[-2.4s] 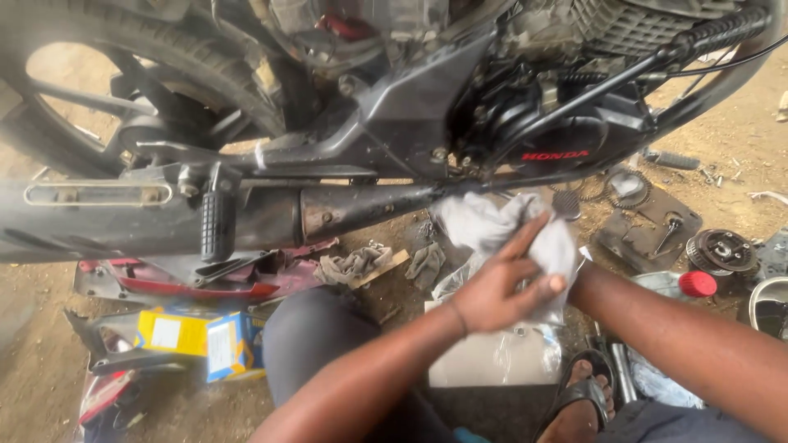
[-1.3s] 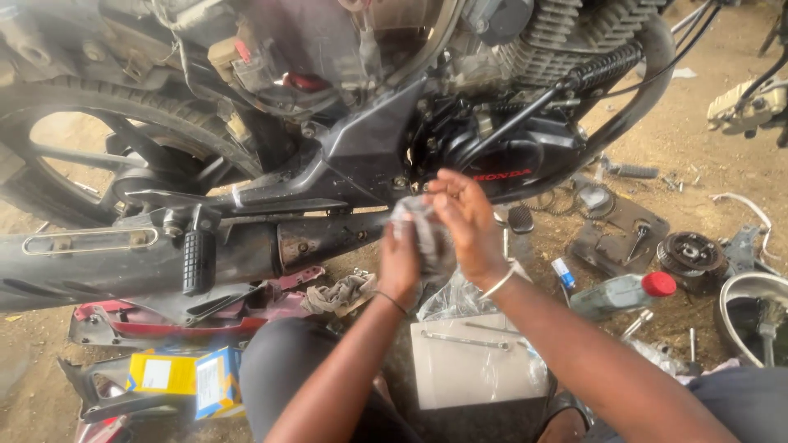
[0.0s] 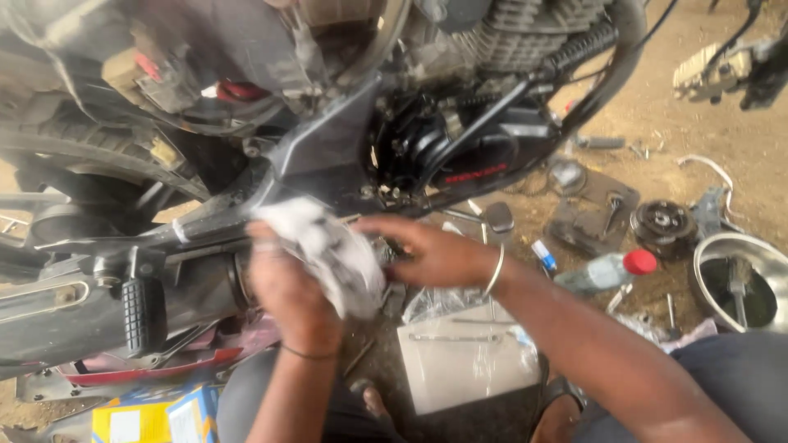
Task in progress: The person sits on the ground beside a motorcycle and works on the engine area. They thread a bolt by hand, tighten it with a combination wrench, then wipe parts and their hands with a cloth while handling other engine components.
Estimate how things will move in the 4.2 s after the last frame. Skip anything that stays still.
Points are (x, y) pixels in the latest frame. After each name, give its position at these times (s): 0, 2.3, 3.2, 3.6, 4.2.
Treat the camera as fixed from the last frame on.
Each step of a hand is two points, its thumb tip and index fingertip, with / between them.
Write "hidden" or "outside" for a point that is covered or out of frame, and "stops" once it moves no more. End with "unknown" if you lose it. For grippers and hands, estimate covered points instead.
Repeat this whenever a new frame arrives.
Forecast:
light grey cloth rag: (326, 252) hidden (530, 276) (484, 324) (464, 312)
black oil dipstick cap: (614, 207) (674, 167) (634, 223) (584, 294) (595, 270)
right hand: (375, 279)/(355, 228) (662, 171)/(664, 159) (559, 275)/(567, 275) (620, 298)/(594, 263) (635, 275)/(602, 257)

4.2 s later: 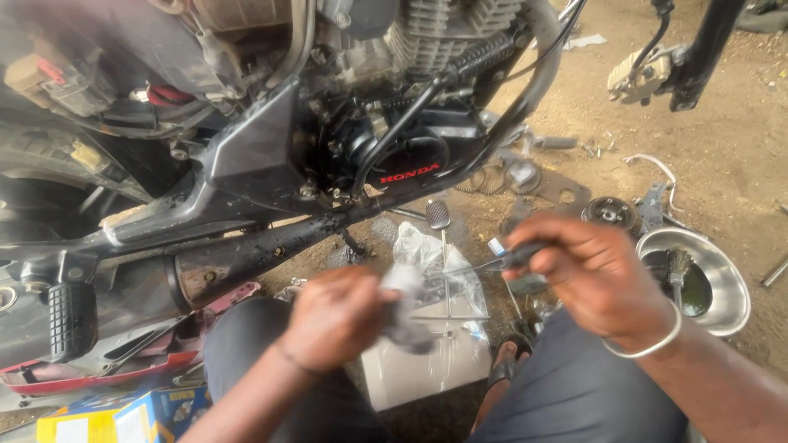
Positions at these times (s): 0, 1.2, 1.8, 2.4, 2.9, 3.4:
light grey cloth rag: (404, 308) (392, 264) (382, 247) (389, 259) (406, 252) (446, 247)
black oil dipstick cap: (510, 258) hidden (428, 187) (416, 225) (446, 192) (476, 160)
left hand: (389, 297)/(380, 292) (370, 261)/(381, 255) (331, 255)/(335, 185) (395, 255)/(396, 234) (382, 242)/(364, 212) (427, 258)/(381, 218)
right hand: (544, 261)/(517, 247) (406, 275)/(394, 187) (479, 165)/(464, 129) (433, 227)/(420, 180) (414, 262)/(403, 248) (496, 143)/(478, 144)

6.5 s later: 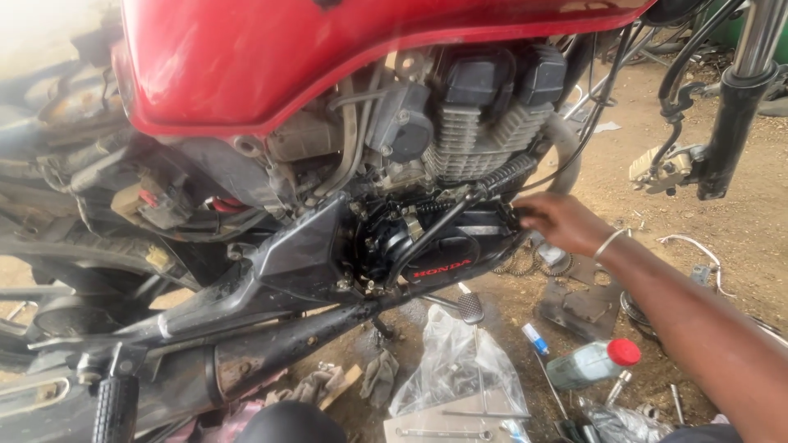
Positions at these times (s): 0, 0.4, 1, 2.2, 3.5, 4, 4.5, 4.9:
light grey cloth rag: hidden (386, 323) (386, 330) (401, 293) (399, 304) (389, 286) (370, 272) (350, 292)
black oil dipstick cap: (516, 213) (518, 189) (522, 202) hidden hidden hidden hidden hidden
right hand: (518, 224)/(512, 207) (527, 189)/(539, 192) (521, 195)/(533, 216) (529, 189)/(536, 198) (533, 219)/(542, 219) (529, 258)/(535, 249) (654, 422)/(658, 426) outside

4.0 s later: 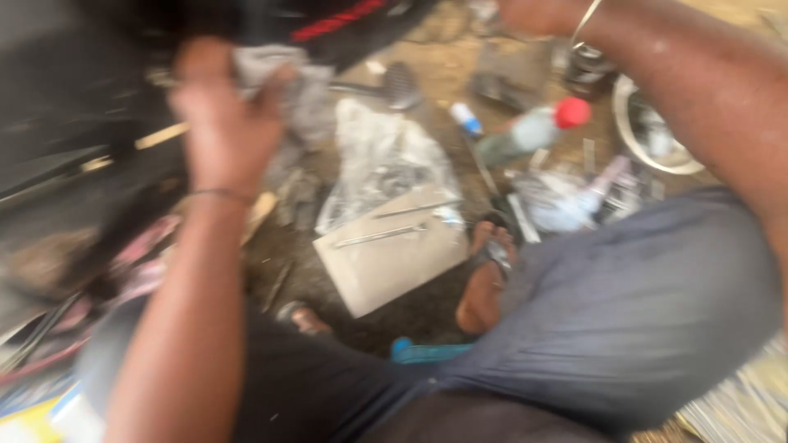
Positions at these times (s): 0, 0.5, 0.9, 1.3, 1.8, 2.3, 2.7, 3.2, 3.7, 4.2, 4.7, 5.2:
light grey cloth rag: (286, 98) (266, 94) (251, 129) (223, 167) (281, 164) (290, 176) (287, 175) (318, 162) (306, 168) (303, 172) (321, 188) (322, 202)
metal locking pliers: hidden hidden hidden (570, 194) (570, 194) (567, 195) (584, 207) (557, 254) (569, 268) (560, 269) (561, 294) (653, 191)
crumpled clear and blue plastic bag: (558, 201) (558, 201) (558, 201) (591, 223) (637, 289) stops
left hand: (287, 74)/(242, 64) (245, 82)/(245, 87) (214, 126)/(202, 129) (201, 152)/(199, 168) (278, 149)/(260, 137) (284, 157)/(263, 140) (281, 156)/(260, 139) (314, 144)/(293, 137) (299, 154)/(281, 145) (298, 150)/(277, 137) (305, 171)/(289, 147) (314, 162)/(298, 137)
right hand: (476, 27)/(483, 14) (598, 199)/(600, 202) (553, 241)/(588, 226) (600, 229)/(603, 233) (542, 219)/(560, 221) (543, 223)/(575, 217) (563, 228)/(580, 224) (571, 275)/(562, 244) (566, 294)/(576, 260) (561, 279)/(535, 285) (555, 299)/(545, 316) (630, 221)/(639, 211)

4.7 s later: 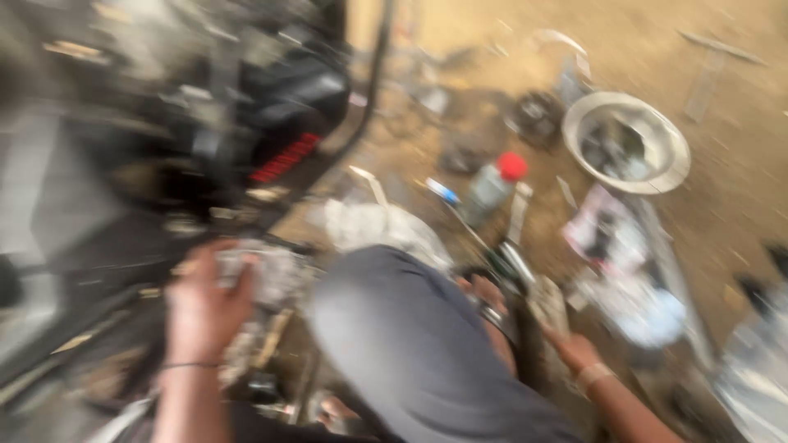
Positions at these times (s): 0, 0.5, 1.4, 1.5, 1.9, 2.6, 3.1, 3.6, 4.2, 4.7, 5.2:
light grey cloth rag: (268, 273) (264, 287) (254, 284) (254, 285) (263, 281) (256, 293) (247, 285) (242, 279) (238, 280) (227, 283) (219, 294)
metal locking pliers: (550, 314) (580, 199) (409, 69) (407, 72) (410, 67) (406, 92) (401, 92) (399, 93) (394, 89) (393, 88) (383, 85)
left hand: (250, 261)/(231, 244) (249, 254)/(231, 236) (235, 260)/(221, 244) (236, 261)/(220, 243) (246, 272)/(233, 241) (245, 282)/(224, 256) (233, 272)/(213, 245) (232, 271)/(209, 247) (226, 272)/(202, 248) (214, 279)/(189, 256) (205, 291)/(182, 269)
right hand: (547, 321)/(545, 340) (571, 230)/(581, 218) (454, 98)/(454, 87) (449, 98)/(445, 86) (464, 96)/(464, 93) (468, 132)/(473, 123) (464, 142)/(473, 130) (464, 145)/(474, 130) (463, 143)/(473, 126) (461, 141)/(473, 129) (454, 138)/(471, 123)

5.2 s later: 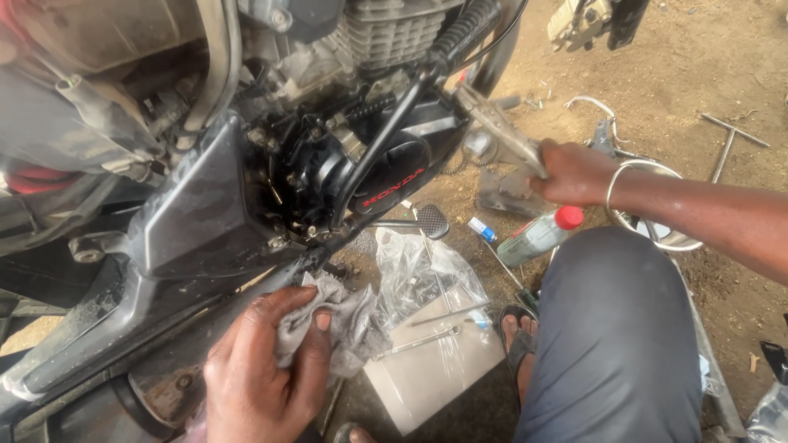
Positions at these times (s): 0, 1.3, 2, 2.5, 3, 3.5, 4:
light grey cloth rag: (335, 322) (356, 262) (324, 356) (536, 395) (455, 420) outside (485, 412)
metal locking pliers: (501, 130) (456, 252) (425, 287) stops
silver combination wrench: (415, 343) (415, 343) (393, 383) outside hidden hidden hidden
left hand: (320, 318)/(302, 292) (336, 245)/(325, 224) (323, 331)/(312, 308) (500, 384)/(479, 345) (340, 389)/(371, 356) (549, 415)/(520, 400) (493, 409)/(434, 355)
right hand: (529, 184)/(545, 172) (495, 270)/(520, 265) (421, 338)/(424, 337) (520, 373)/(488, 357) (566, 388)/(538, 402) (517, 400)/(488, 396) (504, 361)/(462, 361)

